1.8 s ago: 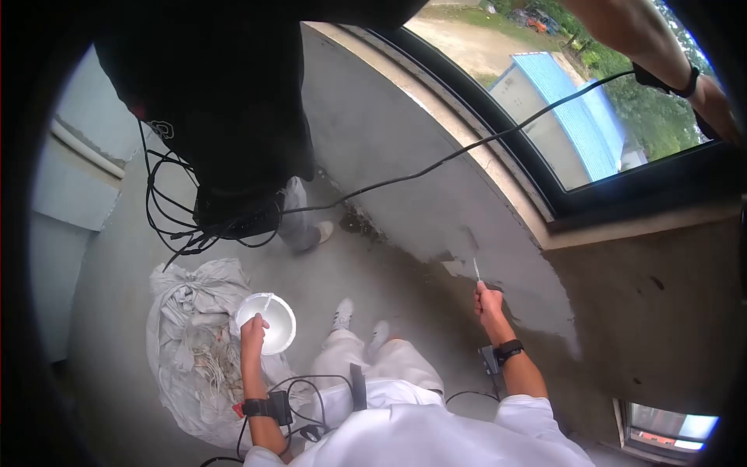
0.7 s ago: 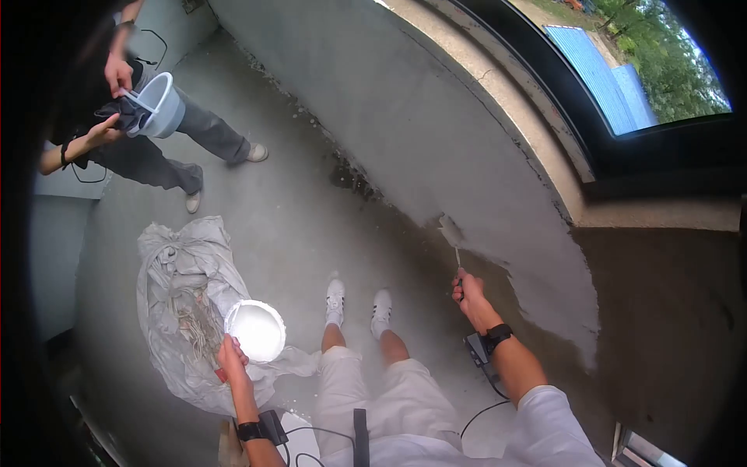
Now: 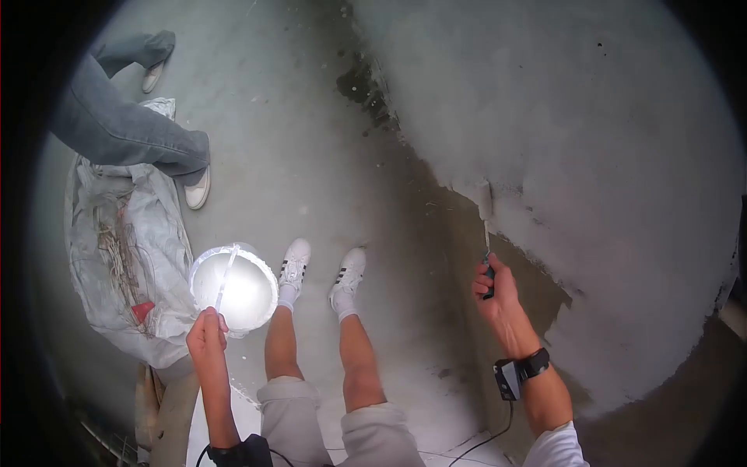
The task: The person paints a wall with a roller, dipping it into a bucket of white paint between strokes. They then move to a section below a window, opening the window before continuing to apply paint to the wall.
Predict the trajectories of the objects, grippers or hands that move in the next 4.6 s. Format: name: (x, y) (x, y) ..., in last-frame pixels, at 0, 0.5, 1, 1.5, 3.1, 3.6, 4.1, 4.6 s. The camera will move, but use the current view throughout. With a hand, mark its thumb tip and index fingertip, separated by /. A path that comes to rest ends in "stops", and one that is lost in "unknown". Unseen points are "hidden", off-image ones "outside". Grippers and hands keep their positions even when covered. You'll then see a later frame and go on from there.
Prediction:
small paint roller with blue handle: (487, 236) (483, 237) (470, 221) (483, 224) (618, 377) (635, 430) outside (602, 369)
small white paint bucket: (233, 288) (261, 279) (263, 282) (262, 279) (325, 330) (218, 355) (96, 367) (68, 164)
left hand: (208, 312)/(221, 334) (243, 309)/(253, 331) (256, 309)/(266, 328) (252, 313)/(264, 333) (285, 332)/(295, 368) unknown
right hand: (491, 255)/(486, 261) (488, 257)/(484, 265) (479, 234)/(477, 239) (505, 244)/(499, 252) (607, 417)/(591, 422) unknown

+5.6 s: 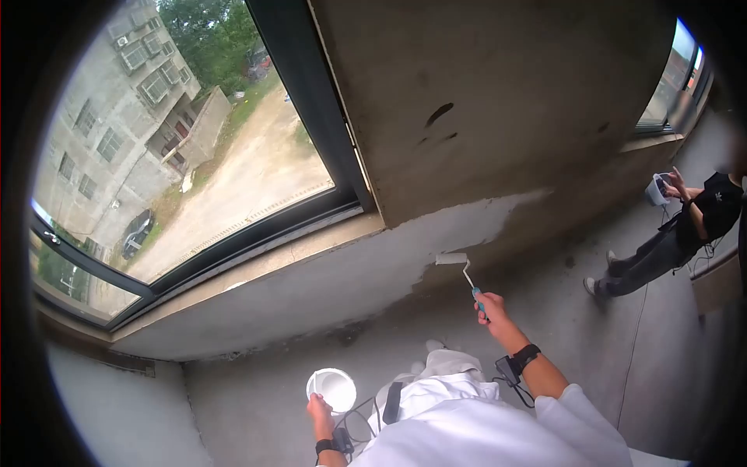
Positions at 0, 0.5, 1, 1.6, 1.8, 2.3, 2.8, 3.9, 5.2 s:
small paint roller with blue handle: (467, 277) hidden hidden (464, 294) (441, 309) (428, 332) (498, 334) (483, 332) (466, 325)
small white paint bucket: (330, 391) hidden hidden (346, 396) (345, 379) (399, 341) (459, 358) (436, 342) (420, 330)
dark-framed sliding window pane: (187, 146) (187, 146) (187, 146) (187, 146) (187, 146) (187, 146) (187, 146) (140, 137) (160, 165)

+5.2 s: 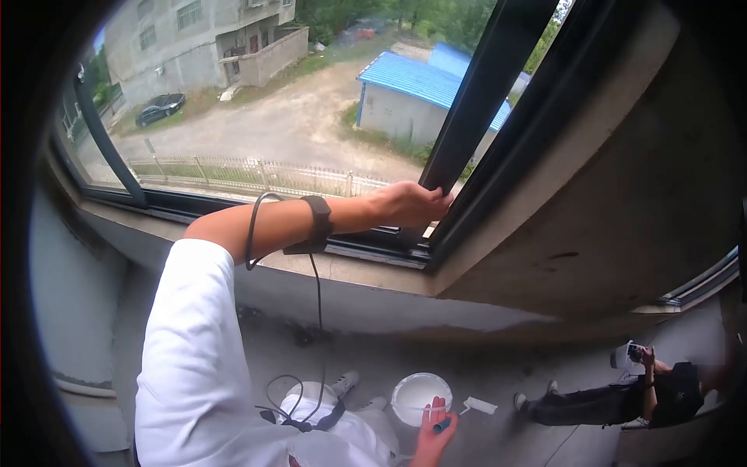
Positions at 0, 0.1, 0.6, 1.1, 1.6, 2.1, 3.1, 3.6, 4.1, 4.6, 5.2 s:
small paint roller with blue handle: (463, 412) (463, 410) (464, 400) (465, 388) (476, 391) (482, 394) (453, 386) (444, 391) (425, 344) (457, 346) (466, 350)
small white paint bucket: (421, 399) (421, 398) (423, 393) (428, 382) (436, 386) (443, 392) (353, 397) (282, 393) (268, 388) (266, 384) (273, 393)
dark-framed sliding window pane: (286, 99) (272, 97) (230, 84) (212, 102) (230, 116) (176, 107) stops
left hand: (423, 207)/(441, 203) (416, 206)/(435, 203) (354, 206)/(368, 203) (302, 192)/(309, 188) (326, 212)/(331, 208) (448, 396)/(447, 391) (350, 390)/(351, 398) (273, 381)/(270, 390) (246, 374)/(244, 384) (242, 370)/(239, 379) (252, 380)/(255, 384)
right hand: (454, 414)/(448, 412) (454, 411)/(448, 410) (454, 402)/(449, 402) (443, 394)/(433, 387) (452, 398)/(451, 390) (458, 402)/(455, 394) (452, 407)/(443, 414) (438, 409)/(424, 414) (417, 363)/(402, 373) (449, 355)/(437, 363) (461, 362)/(449, 371)

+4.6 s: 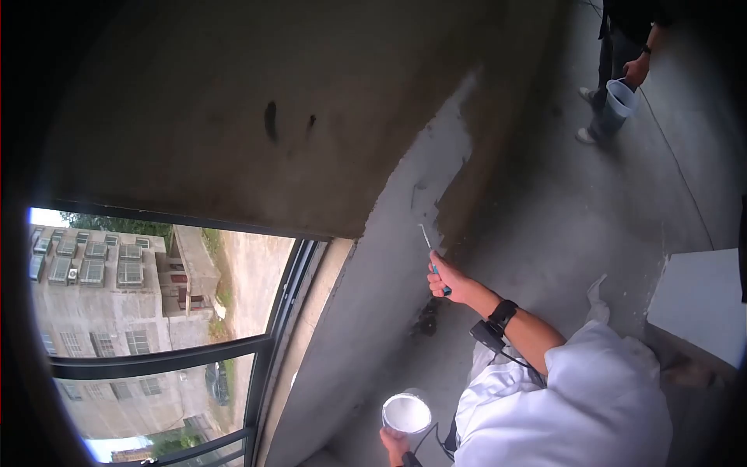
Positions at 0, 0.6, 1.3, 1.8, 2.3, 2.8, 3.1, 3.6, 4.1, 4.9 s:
small paint roller with blue handle: (426, 238) (431, 233) (419, 214) (466, 150) (444, 170) (466, 167) (446, 177) (493, 226) (514, 335) (510, 419)
small white paint bucket: (406, 413) (418, 412) (414, 394) (417, 367) (424, 335) (440, 350) (456, 361) (472, 396) (459, 401) (486, 437)
left hand: (384, 426)/(388, 433) (396, 424)/(402, 422) (392, 403)/(398, 406) (394, 380)/(400, 385) (401, 353)/(408, 358) (416, 368)/(425, 368) (433, 379)/(442, 382) (452, 400)/(464, 399) (450, 405)/(453, 399) (471, 430)/(475, 424)
right hand: (433, 252)/(434, 271) (444, 245)/(447, 264) (432, 230)/(433, 253) (470, 160)/(473, 168) (457, 184)/(461, 199) (471, 176)/(476, 183) (462, 186)/(469, 203) (510, 225)/(520, 241) (568, 337)/(567, 324) (540, 412)/(526, 403)

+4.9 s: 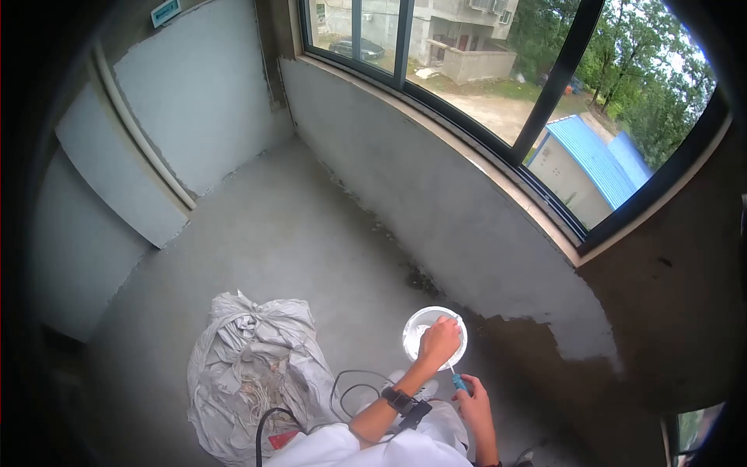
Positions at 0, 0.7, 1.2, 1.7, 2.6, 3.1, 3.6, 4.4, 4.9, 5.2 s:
small paint roller with blue handle: (448, 362) (451, 360) (448, 368) (455, 365) (486, 352) (551, 345) (541, 338) (518, 325) (568, 315) (549, 326)
small white paint bucket: (434, 337) (440, 334) (443, 343) (443, 337) (491, 310) (537, 312) (501, 321) (462, 326) (468, 321) (459, 323)
left hand: (457, 327)/(455, 330) (459, 336)/(459, 339) (454, 335)/(455, 341) (449, 323)/(451, 332) (493, 285)/(493, 304) (531, 290)/(531, 303) (493, 308)/(495, 319) (453, 322)/(456, 330) (460, 316)/(463, 325) (454, 320)/(457, 329)
right hand: (460, 389)/(463, 377) (458, 379)/(460, 371) (452, 384)/(447, 391) (463, 400)/(465, 397) (478, 389)/(476, 394) (544, 367)/(537, 372) (537, 352)/(533, 358) (520, 335)/(517, 339) (573, 327)/(569, 333) (553, 337)/(550, 341)

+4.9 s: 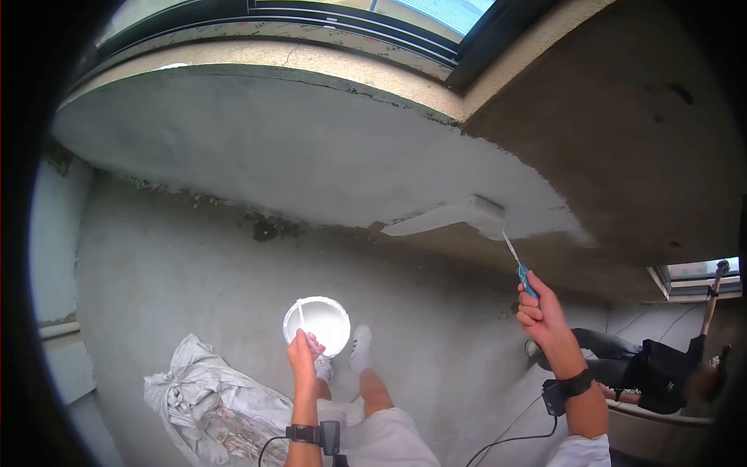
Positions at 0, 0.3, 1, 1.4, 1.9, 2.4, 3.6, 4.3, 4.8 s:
small paint roller with blue handle: (509, 244) (473, 249) (464, 259) (418, 265) (417, 280) (442, 287) (483, 276) (448, 240) (417, 246)
small white paint bucket: (316, 327) (311, 323) (342, 299) (337, 298) (350, 321) stops
left hand: (297, 330)/(313, 338) (299, 328)/(314, 335) (334, 302)/(342, 311) (339, 300)/(345, 304) (351, 313)/(352, 311) (353, 310)/(354, 309) (347, 309)/(350, 310) (345, 316)/(348, 314) (340, 316)/(342, 313)
right hand: (529, 272)/(522, 288) (488, 267)/(484, 279) (474, 292)/(467, 303) (427, 284)/(423, 292) (423, 293)/(419, 300) (440, 309)/(433, 313) (473, 290)/(461, 288) (432, 262)/(424, 261) (405, 269)/(402, 268)

